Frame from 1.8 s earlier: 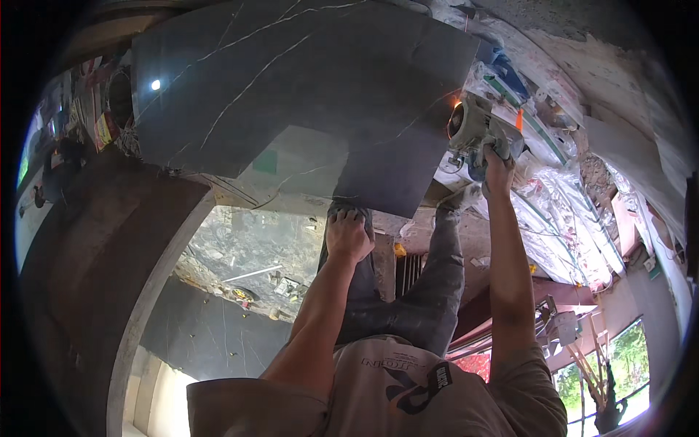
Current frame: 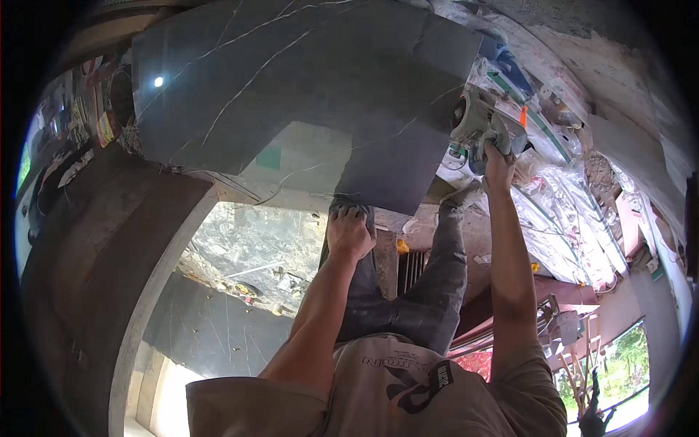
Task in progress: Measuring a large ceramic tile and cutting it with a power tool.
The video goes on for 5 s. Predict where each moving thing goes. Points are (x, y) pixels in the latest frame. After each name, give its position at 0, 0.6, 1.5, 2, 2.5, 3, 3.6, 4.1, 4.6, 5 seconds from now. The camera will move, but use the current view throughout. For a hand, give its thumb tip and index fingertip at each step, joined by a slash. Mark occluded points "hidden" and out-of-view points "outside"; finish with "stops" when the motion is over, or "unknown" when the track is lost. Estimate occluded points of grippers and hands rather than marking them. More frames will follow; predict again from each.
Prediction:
handheld electric tile saw: (486, 126) (486, 132) (487, 126) (483, 131) (482, 132) (476, 131) (478, 132) (497, 140) (474, 163) (466, 165)
right hand: (488, 141)/(489, 137) (487, 147)/(488, 143) (488, 139)/(487, 134) (486, 146)/(487, 140) (485, 144)/(485, 140) (479, 146)/(480, 142) (484, 148)/(485, 143) (507, 155)/(508, 145) (498, 164)/(494, 159) (485, 171)/(482, 173)

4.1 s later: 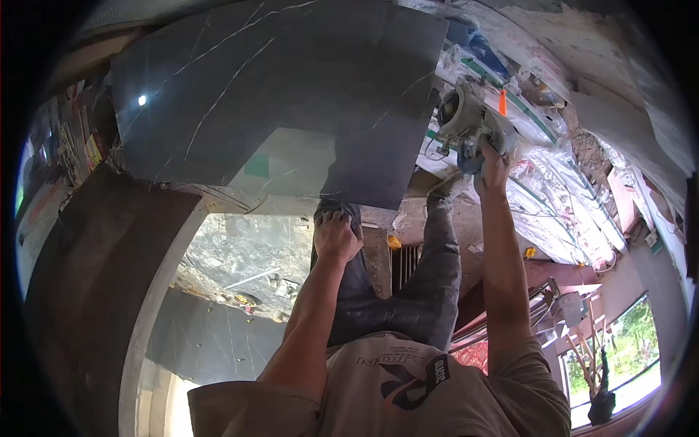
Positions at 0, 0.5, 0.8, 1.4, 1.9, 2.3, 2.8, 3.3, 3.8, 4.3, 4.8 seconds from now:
handheld electric tile saw: (474, 123) (453, 149) (446, 153) (445, 148) (444, 150) (446, 148) (442, 148) (443, 148) (450, 145) (443, 143) (441, 142)
right hand: (485, 137)/(485, 128) (478, 149)/(473, 143) (466, 156)/(463, 159) (465, 153)/(463, 154) (463, 150)/(460, 144) (468, 147)/(463, 143) (463, 148)/(457, 144) (464, 143)/(459, 142) (470, 146)/(469, 149) (470, 140)/(459, 128) (467, 140)/(458, 131)

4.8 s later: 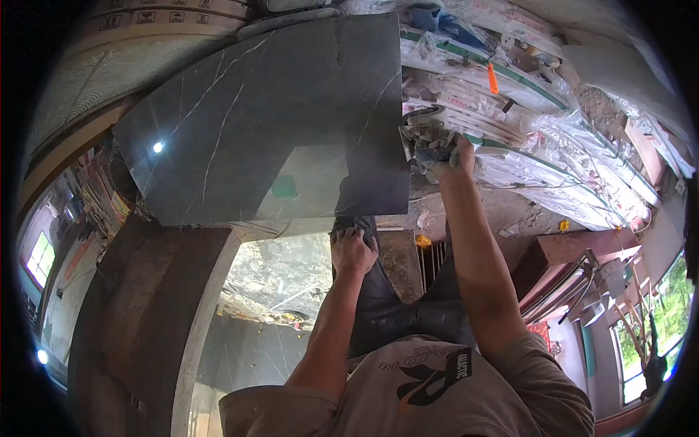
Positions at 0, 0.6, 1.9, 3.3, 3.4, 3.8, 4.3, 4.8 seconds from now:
handheld electric tile saw: (433, 138) (447, 123) (448, 112) (467, 137) (473, 149) (471, 174) (450, 138) (451, 132)
left hand: (370, 237)/(360, 233) (377, 243)/(367, 240) (381, 244)/(373, 242) (359, 246)/(351, 239) (354, 249)/(347, 241) (337, 258)/(329, 240) (277, 185)/(243, 166) unknown
right hand: (458, 130)/(447, 122) (470, 126)/(464, 120) (459, 120)/(457, 115) (476, 157)/(474, 150) (482, 169)/(481, 162) (472, 196)/(469, 186) (461, 165)/(459, 160) (461, 153)/(459, 146)

